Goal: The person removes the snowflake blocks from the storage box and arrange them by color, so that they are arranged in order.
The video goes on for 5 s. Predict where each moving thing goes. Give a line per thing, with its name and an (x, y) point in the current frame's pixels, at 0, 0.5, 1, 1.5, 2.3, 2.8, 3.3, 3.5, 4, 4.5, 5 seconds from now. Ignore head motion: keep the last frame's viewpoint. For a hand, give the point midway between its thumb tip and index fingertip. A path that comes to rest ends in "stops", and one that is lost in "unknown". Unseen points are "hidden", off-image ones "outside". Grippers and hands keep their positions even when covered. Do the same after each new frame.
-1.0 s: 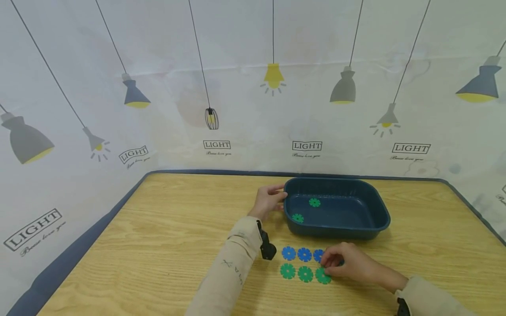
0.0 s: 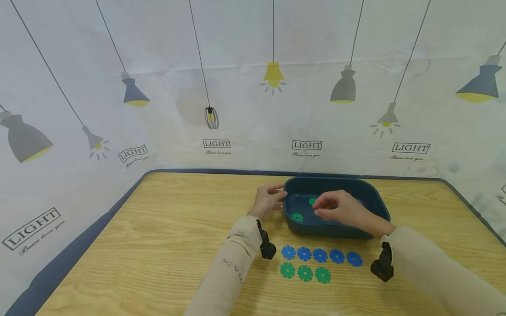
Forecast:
green snowflake block: (297, 217) (297, 217) (297, 217) (296, 217) (297, 217) (298, 216) (300, 217) (302, 216) (309, 213) (323, 204) (334, 228)
right hand: (312, 209) (302, 203) (296, 209) (295, 213) (297, 214) (299, 213) (301, 211) (302, 210) (307, 206) (322, 198) (332, 220)

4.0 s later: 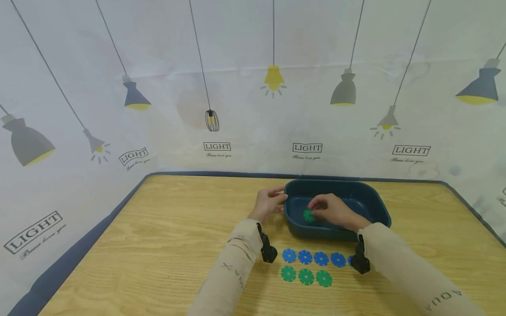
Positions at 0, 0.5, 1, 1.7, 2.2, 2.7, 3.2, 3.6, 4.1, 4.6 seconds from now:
green snowflake block: (309, 216) (324, 207) (335, 231) (345, 265) (344, 276) (343, 278) stops
right hand: (308, 208) (323, 201) (333, 223) (341, 254) (338, 264) (337, 266) (339, 264) (341, 246) (337, 215) (322, 195)

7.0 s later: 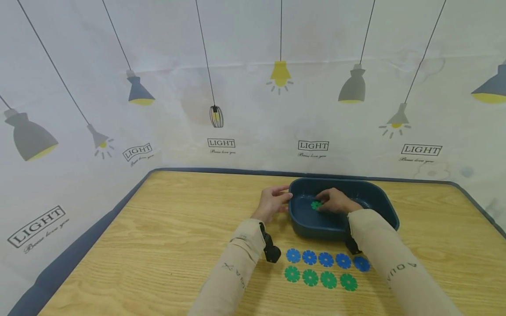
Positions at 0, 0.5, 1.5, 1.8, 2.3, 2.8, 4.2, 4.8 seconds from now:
green snowflake block: (316, 205) (316, 208) (321, 209) (322, 211) (330, 212) (350, 234) (369, 280) (368, 282)
right hand: (314, 203) (314, 206) (319, 204) (319, 204) (328, 206) (347, 225) (361, 269) (362, 267)

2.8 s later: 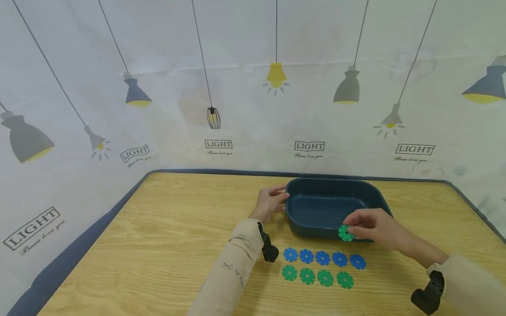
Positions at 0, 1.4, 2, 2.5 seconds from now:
green snowflake block: (346, 233) (365, 278) stops
right hand: (343, 224) (357, 266) (358, 265) unknown

